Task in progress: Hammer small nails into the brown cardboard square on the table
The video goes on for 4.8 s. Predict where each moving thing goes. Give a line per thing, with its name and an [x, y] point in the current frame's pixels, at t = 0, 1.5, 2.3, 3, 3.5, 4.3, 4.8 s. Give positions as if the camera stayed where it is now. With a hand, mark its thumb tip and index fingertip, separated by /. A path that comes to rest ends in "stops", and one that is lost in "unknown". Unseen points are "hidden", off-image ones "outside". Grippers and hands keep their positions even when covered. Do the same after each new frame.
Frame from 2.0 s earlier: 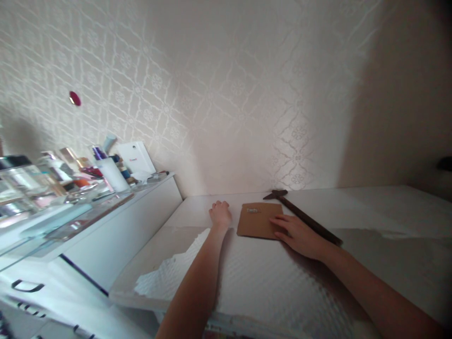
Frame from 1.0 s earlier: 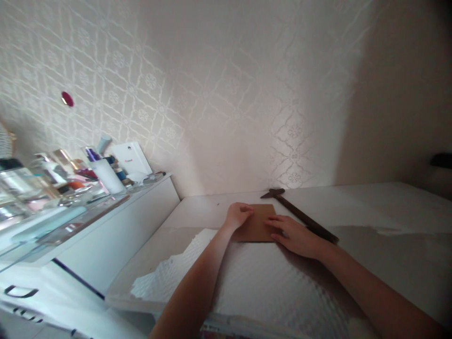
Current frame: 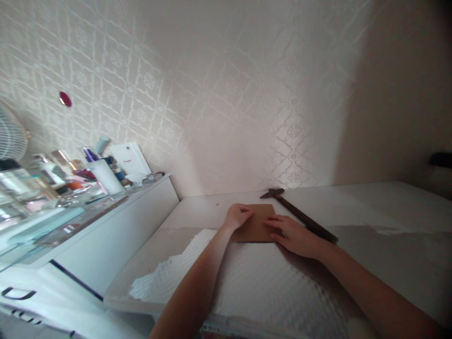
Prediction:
brown cardboard square: [257, 223] [252, 216] [252, 208] stops
dark hammer: [299, 213] [294, 206] [273, 204] [270, 205] [271, 207] stops
left hand: [252, 211]/[254, 213] [267, 239]/[276, 225] [255, 219]/[246, 210] stops
right hand: [272, 235]/[263, 223] [300, 214]/[298, 202] [284, 211]/[275, 203] stops

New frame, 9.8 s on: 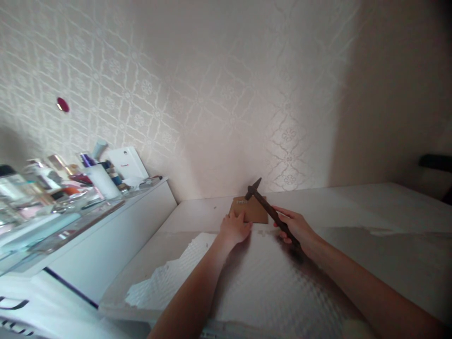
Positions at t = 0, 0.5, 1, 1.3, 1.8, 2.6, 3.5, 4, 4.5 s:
brown cardboard square: [249, 210] [249, 209] [249, 209] [249, 210] [249, 210] [249, 209] [250, 210] [249, 210] [260, 214]
dark hammer: [272, 212] [276, 209] [273, 211] [272, 209] [270, 211] [269, 212] [271, 210] [272, 208] [288, 209]
left hand: [252, 223]/[243, 212] [252, 222]/[244, 212] [252, 222]/[243, 212] [252, 222]/[243, 211] [252, 222]/[243, 211] [252, 222]/[243, 212] [252, 222]/[243, 212] [252, 222]/[244, 212] [262, 234]/[256, 221]
right hand: [278, 215]/[272, 207] [279, 213]/[274, 205] [278, 214]/[272, 207] [278, 213]/[272, 206] [276, 215]/[270, 206] [276, 216]/[270, 208] [278, 215]/[271, 206] [279, 212]/[273, 203] [293, 215]/[291, 204]

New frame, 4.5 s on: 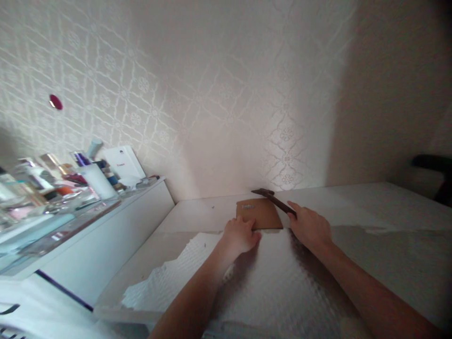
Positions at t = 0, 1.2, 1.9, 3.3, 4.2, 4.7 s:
brown cardboard square: [258, 214] [260, 221] [260, 221] [257, 221] [250, 228] [250, 228]
dark hammer: [286, 208] [289, 212] [292, 215] stops
left hand: [260, 233]/[254, 221] [222, 211]/[217, 206] [220, 212]/[219, 212] [221, 209]/[223, 208] [250, 213]/[248, 210] [250, 214]/[249, 212]
right hand: [290, 214]/[289, 204] [289, 215]/[285, 206] [276, 222]/[269, 213] [272, 227]/[266, 220] [261, 238]/[253, 229] [261, 238]/[252, 229]

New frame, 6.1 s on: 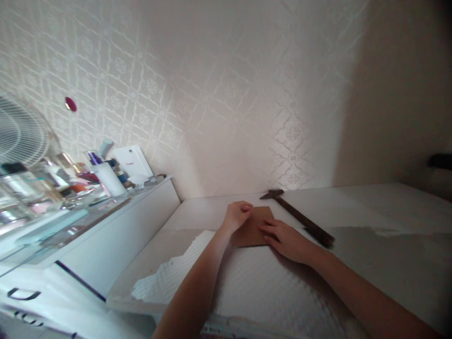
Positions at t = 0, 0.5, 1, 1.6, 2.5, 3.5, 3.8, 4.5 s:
brown cardboard square: [255, 227] [255, 227] [255, 227] [255, 227] [256, 227] [241, 214] stops
dark hammer: [297, 216] [297, 216] [297, 216] [297, 216] [295, 213] [278, 207] [268, 210] [267, 213]
left hand: [250, 212]/[253, 208] [250, 214]/[254, 210] [250, 214]/[254, 211] [252, 214]/[254, 211] [251, 211]/[254, 211] [262, 232]/[262, 219] stops
right hand: [266, 237]/[258, 228] [266, 237]/[258, 228] [266, 237]/[258, 228] [266, 237]/[258, 228] [288, 217]/[284, 208] [282, 214]/[280, 206] [273, 219]/[269, 209] [273, 220]/[268, 211]

